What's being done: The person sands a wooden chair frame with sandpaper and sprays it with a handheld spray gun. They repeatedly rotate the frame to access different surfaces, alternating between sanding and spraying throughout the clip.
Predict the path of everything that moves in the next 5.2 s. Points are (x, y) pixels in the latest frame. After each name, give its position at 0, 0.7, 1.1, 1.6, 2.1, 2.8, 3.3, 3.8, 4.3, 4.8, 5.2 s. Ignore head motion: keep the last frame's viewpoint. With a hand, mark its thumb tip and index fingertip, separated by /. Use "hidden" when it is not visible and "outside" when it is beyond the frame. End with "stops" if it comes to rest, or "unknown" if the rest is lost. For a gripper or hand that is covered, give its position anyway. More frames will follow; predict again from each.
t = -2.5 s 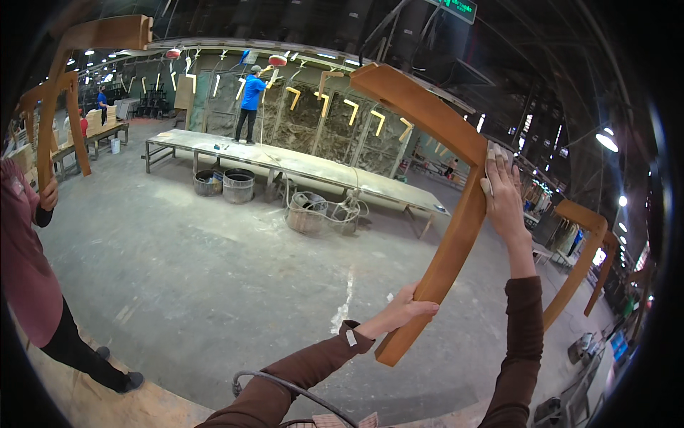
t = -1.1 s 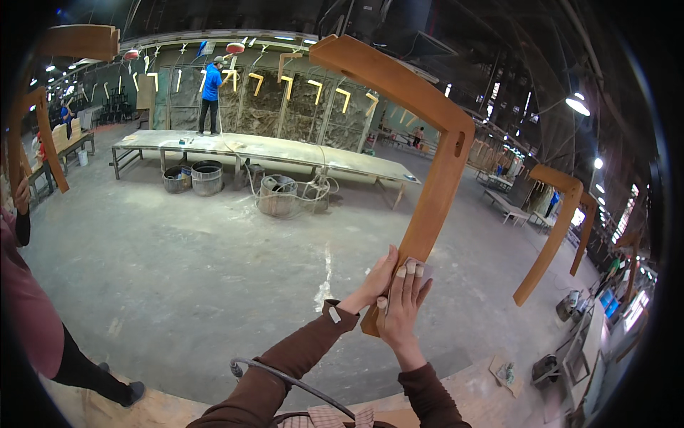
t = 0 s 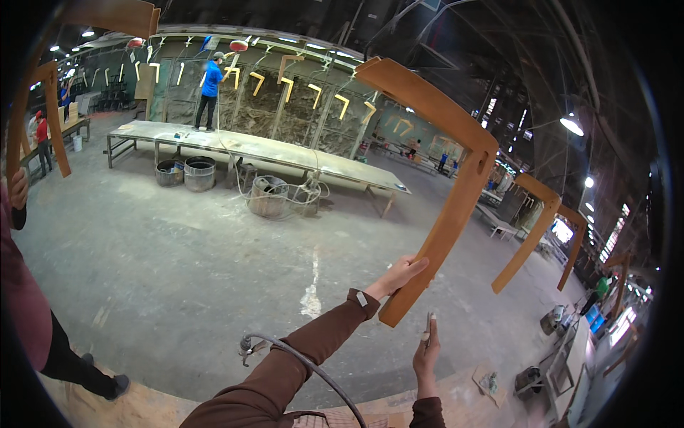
L-shaped wooden chair frame: (466, 193) (420, 189) (443, 167) (454, 166) (441, 163) (439, 166) (433, 177) (456, 172) (459, 176) (458, 179) (441, 185)
grey sandpaper sheet: (429, 326) (464, 281) (480, 94) (472, 110) (465, 108) (465, 122) (442, 126) (498, 144) (511, 170) (498, 146) (392, 249)
left hand: (427, 261)/(431, 267) (369, 238)/(389, 226) (365, 263)/(369, 240) (368, 263)/(376, 244) (368, 261)/(381, 221) (373, 261)/(391, 223) (380, 260)/(398, 223) (381, 258)/(400, 221) (385, 257)/(406, 220) (395, 251)/(412, 222) (389, 219)/(405, 225)
right hand: (424, 335)/(430, 318) (466, 289)/(467, 275) (485, 122)/(478, 87) (479, 131)/(467, 106) (473, 129)/(461, 104) (455, 155)/(457, 122) (449, 141)/(444, 116) (484, 171)/(498, 143) (486, 181)/(504, 151) (486, 144)/(495, 131) (363, 260)/(394, 235)

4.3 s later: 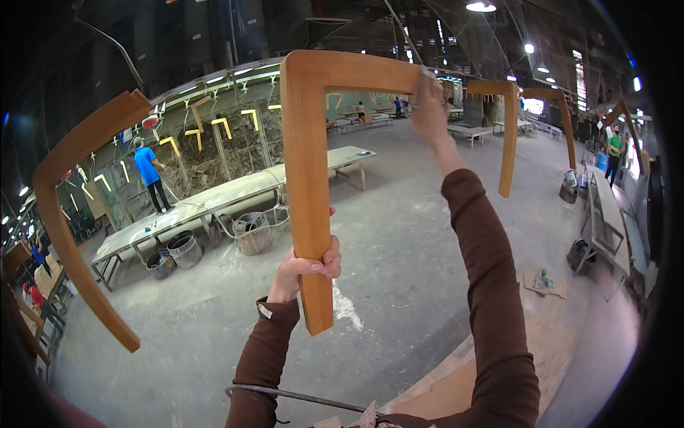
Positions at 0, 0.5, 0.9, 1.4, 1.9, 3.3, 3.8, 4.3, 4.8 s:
L-shaped wooden chair frame: (306, 150) (287, 161) (307, 179) (310, 183) (371, 141) stops
L-shaped wooden chair frame: (52, 219) (52, 219) (52, 219) (52, 219) (52, 219) (135, 200) (125, 198) (120, 204) (107, 206)
grey sandpaper sheet: (425, 81) (393, 67) (334, 248) (361, 247) (397, 322) (165, 94) (171, 86) (151, 122) (238, 53)
left hand: (320, 267)/(331, 210) (324, 257)/(340, 208) (310, 222)/(341, 211) (338, 214)/(363, 215) (359, 242)/(353, 211) (214, 256)/(199, 243) (209, 266)/(196, 253) (203, 273)/(192, 258) (190, 285)/(176, 268)
right hand: (407, 110)/(406, 67) (376, 74)/(381, 54) (311, 275)/(326, 234) (342, 275)/(355, 241) (391, 330)/(392, 314) (180, 143)/(159, 125) (197, 125)/(171, 93) (178, 139)/(151, 111) (243, 55)/(227, 48)

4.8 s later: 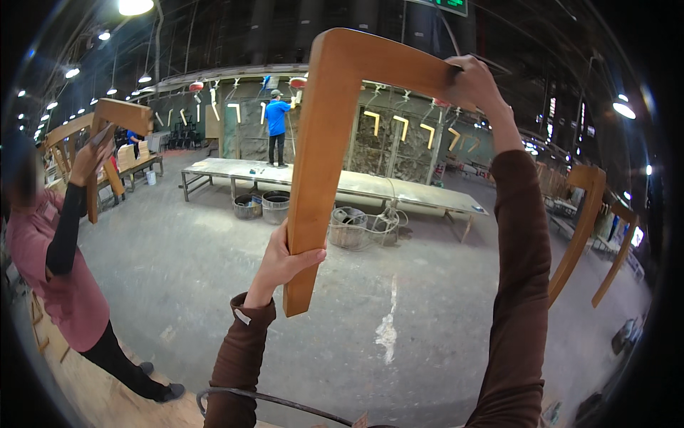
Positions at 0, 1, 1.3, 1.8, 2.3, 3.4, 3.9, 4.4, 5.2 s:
L-shaped wooden chair frame: (323, 139) (349, 165) (349, 157) (344, 152) (347, 158) (338, 151) (332, 157) (493, 201) (487, 215)
grey sandpaper sheet: (455, 73) (342, 78) (327, 245) (412, 181) (360, 242) (457, 99) (546, 143) (618, 129) (440, 83)
left hand: (326, 252)/(317, 229) (340, 238)/(344, 219) (262, 214)/(331, 205) (340, 222)/(344, 211) (346, 228)/(341, 219) (347, 240)/(338, 215) (302, 247)/(345, 221) (456, 293)/(444, 248) (441, 288)/(431, 243)
right hand: (461, 77)/(445, 61) (344, 103)/(329, 80) (342, 291)/(325, 269) (408, 200)/(384, 181) (354, 255)/(362, 215) (446, 96)/(443, 92) (555, 141)/(550, 131) (609, 114)/(601, 91) (439, 104)/(438, 82)

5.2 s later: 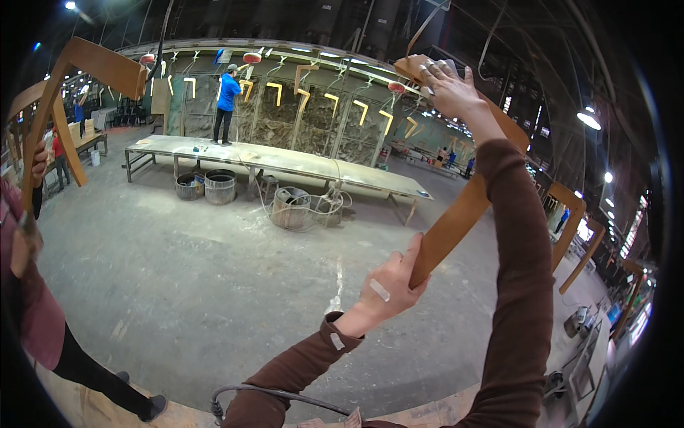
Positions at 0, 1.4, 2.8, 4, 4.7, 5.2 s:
L-shaped wooden chair frame: (470, 205) (475, 210) (319, 211) hidden (494, 267) (494, 267)
grey sandpaper sheet: (430, 71) (504, 167) outside outside (363, 423) (336, 414)
left hand: (423, 277)/(416, 231) (431, 273)/(425, 236) (369, 274)/(387, 271) (208, 305)/(208, 293) (137, 322)/(137, 312) (91, 378)/(93, 367)
right hand: (426, 90)/(427, 69) (490, 191)/(491, 160) outside outside outside/(354, 427) (341, 420)/(337, 412)

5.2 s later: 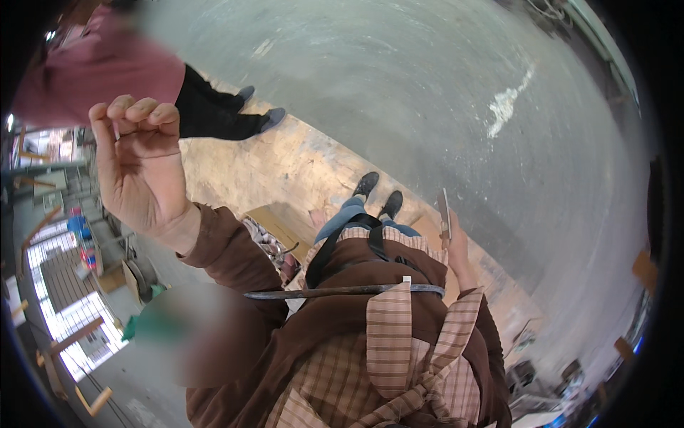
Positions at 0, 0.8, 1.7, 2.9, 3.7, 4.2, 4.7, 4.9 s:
grey sandpaper sheet: (446, 214) (487, 77) (544, 83) (485, 11) hidden hidden hidden hidden
left hand: (95, 133)/(94, 115) (119, 24)/(128, 11) unknown
right hand: (444, 225)/(448, 211) (494, 85)/(491, 54) (562, 97)/(547, 53) (437, 8)/outside unknown

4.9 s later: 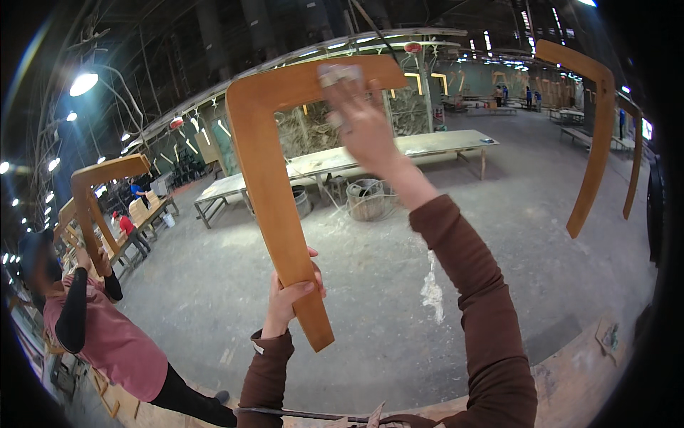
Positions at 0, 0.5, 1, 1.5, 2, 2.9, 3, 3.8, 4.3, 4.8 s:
L-shaped wooden chair frame: (266, 182) (286, 178) (291, 175) (251, 159) (275, 150) (369, 174) (371, 197) (419, 149) stops
grey sandpaper sheet: (341, 83) (410, 57) (398, 66) (515, 97) (533, 86) (341, 85) (346, 109) (417, 158) (448, 183) (455, 118)
left hand: (313, 283)/(314, 252) (321, 283)/(322, 252) (312, 290)/(315, 257) (253, 256)/(274, 236) (274, 242)/(298, 224) (370, 247)/(383, 233) (347, 239)/(386, 233) (419, 230)/(426, 225) (419, 229)/(408, 218) (421, 233)/(406, 225)
right hand: (354, 112)/(347, 78) (421, 65)/(400, 51) (398, 71)/(374, 57) (520, 108)/(521, 86) (537, 106)/(530, 68) (339, 102)/(335, 79) (359, 146)/(345, 125) (452, 321)/(438, 310) (444, 189)/(436, 169) (446, 126)/(444, 124)

